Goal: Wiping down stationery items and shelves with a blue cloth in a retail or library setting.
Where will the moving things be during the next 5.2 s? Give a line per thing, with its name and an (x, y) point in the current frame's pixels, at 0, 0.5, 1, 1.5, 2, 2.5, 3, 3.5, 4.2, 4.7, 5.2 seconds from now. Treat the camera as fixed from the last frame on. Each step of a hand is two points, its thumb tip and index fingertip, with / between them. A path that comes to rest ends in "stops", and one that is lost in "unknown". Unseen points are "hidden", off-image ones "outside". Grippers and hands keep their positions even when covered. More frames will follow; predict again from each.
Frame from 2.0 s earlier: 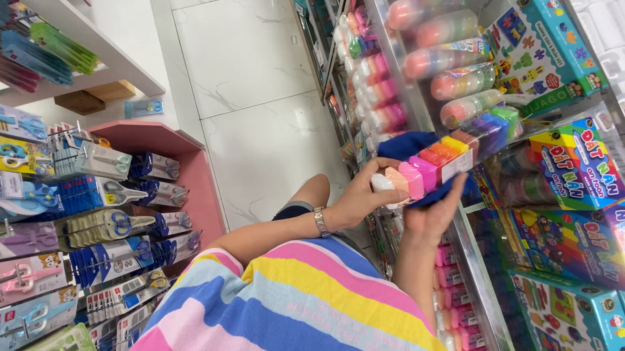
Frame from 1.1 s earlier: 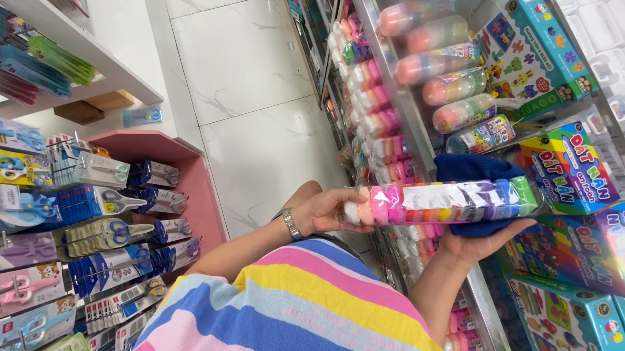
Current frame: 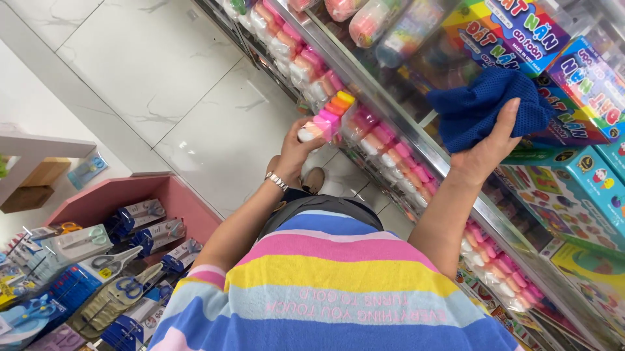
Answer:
blue cloth: (483, 107) (471, 111) (453, 113) (439, 117) (422, 122) (409, 123) (386, 125) (380, 121) (311, 107) (132, 21) outside
long rainbow clay pack: (330, 114) (336, 94) hidden hidden hidden hidden hidden hidden hidden hidden hidden
left hand: (323, 141)/(314, 121) (351, 119)/(339, 87) (261, 259)/(260, 254) (254, 261)/(257, 245) (250, 262)/(257, 247) (257, 273)/(257, 255) (255, 256)/(257, 248) (244, 227)/(244, 231) (258, 176)/(254, 164) outside unknown
right hand: (516, 107)/(519, 85) (498, 102)/(483, 90) (476, 107)/(471, 93) (463, 110)/(454, 98) (443, 111)/(428, 106) (431, 110)/(420, 102) (402, 114)/(394, 107) (393, 111)/(383, 105) (316, 91)/(314, 85) (127, 5)/outside outside

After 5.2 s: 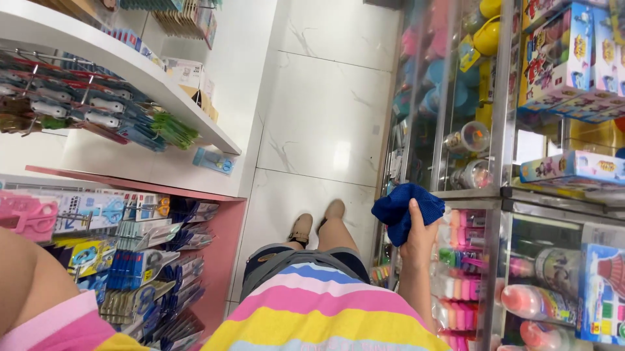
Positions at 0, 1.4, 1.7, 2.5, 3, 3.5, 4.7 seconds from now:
blue cloth: (403, 210) outside outside outside outside outside outside
right hand: (416, 202)/(415, 194) outside outside outside outside outside outside

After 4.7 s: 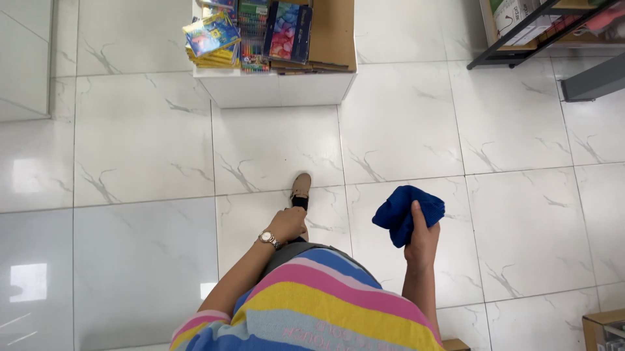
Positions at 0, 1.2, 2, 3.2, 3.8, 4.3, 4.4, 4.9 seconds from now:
blue cloth: (406, 213) outside outside outside outside outside outside outside
left hand: (302, 230)/(300, 219) outside outside outside outside outside outside outside
right hand: (416, 205)/(410, 199) outside outside outside outside outside outside outside

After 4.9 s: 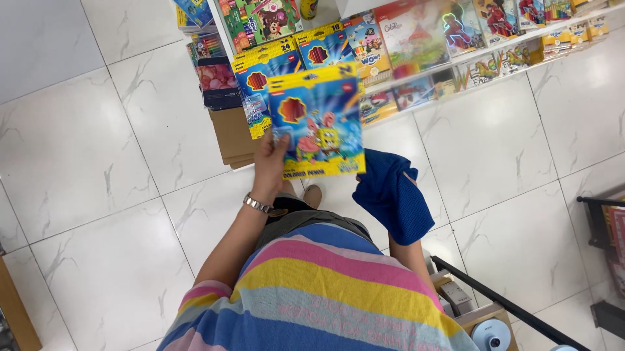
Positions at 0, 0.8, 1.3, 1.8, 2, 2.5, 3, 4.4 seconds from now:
blue cloth: (394, 195) (367, 156) (341, 131) (367, 143) (386, 156) (517, 61) (490, 82) (477, 172)
SpongeBob 24 colored pencil box: (317, 122) (278, 97) stops
SpongeBob 18 colored pencil box: (327, 51) (327, 51) (329, 64) (368, 71) (379, 76) (450, 94) (446, 83) (338, 66)
left hand: (289, 136)/(288, 125) (258, 107)/(240, 97) (261, 107)/(238, 98) (343, 108)/(337, 96) (369, 110)/(368, 94) (429, 144)/(422, 127) (436, 158)/(431, 118) (325, 76)/(316, 68)
right hand: (381, 175)/(372, 160) (361, 134)/(362, 125) (338, 94)/(335, 100) (376, 111)/(365, 112) (398, 124)/(386, 127) (507, 110)/(523, 62) (446, 149)/(465, 109) (493, 158)/(475, 148)

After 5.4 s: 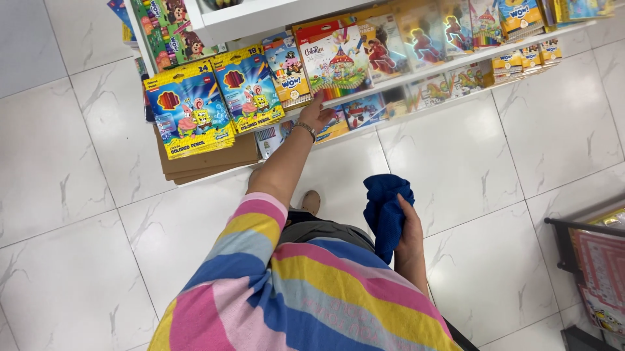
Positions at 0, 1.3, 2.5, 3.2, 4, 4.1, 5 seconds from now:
blue cloth: (386, 212) (397, 130) (406, 187) (451, 131) (450, 114) (450, 115) (489, 114)
red and white ColoRun pencil box: (334, 60) (368, 143) (423, 129) (329, 59) (331, 59) (330, 62) (338, 57)
left hand: (321, 90)/(326, 103) (356, 196)/(354, 155) (368, 153)/(373, 150) (314, 80)/(312, 79) (345, 97)/(335, 63) (343, 92)/(332, 65) (348, 92)/(333, 65)
right hand: (401, 196)/(389, 189) (385, 120)/(403, 92) (407, 147)/(407, 132) (428, 126)/(429, 113) (432, 103)/(429, 98) (436, 102)/(432, 98) (512, 75)/(478, 85)

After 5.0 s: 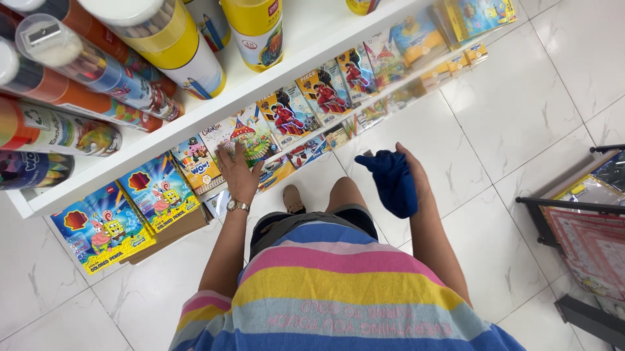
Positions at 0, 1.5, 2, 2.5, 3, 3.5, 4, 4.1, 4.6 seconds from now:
blue cloth: (391, 180) (415, 105) (431, 131) (439, 79) (403, 82) (452, 47) (451, 70) (454, 71) (493, 62)
slim One Piece pencil box: (357, 74) (357, 74) (362, 68) (394, 89) (409, 121) (445, 100) (440, 80) (442, 85) (366, 65)
left hand: (264, 163)/(240, 142) (369, 91)/(344, 94) (371, 92)/(350, 95) (395, 122)/(388, 107) (420, 133)/(410, 118) (438, 137)/(424, 120) (433, 119)/(428, 111) (431, 120)/(426, 112) (374, 89)/(366, 88)
right hand: (403, 140)/(376, 151) (406, 73)/(401, 94) (427, 100)/(420, 118) (455, 82)/(430, 68) (402, 100)/(406, 57) (475, 37)/(459, 32) (463, 63)/(434, 64) (467, 57)/(439, 59) (519, 45)/(495, 43)

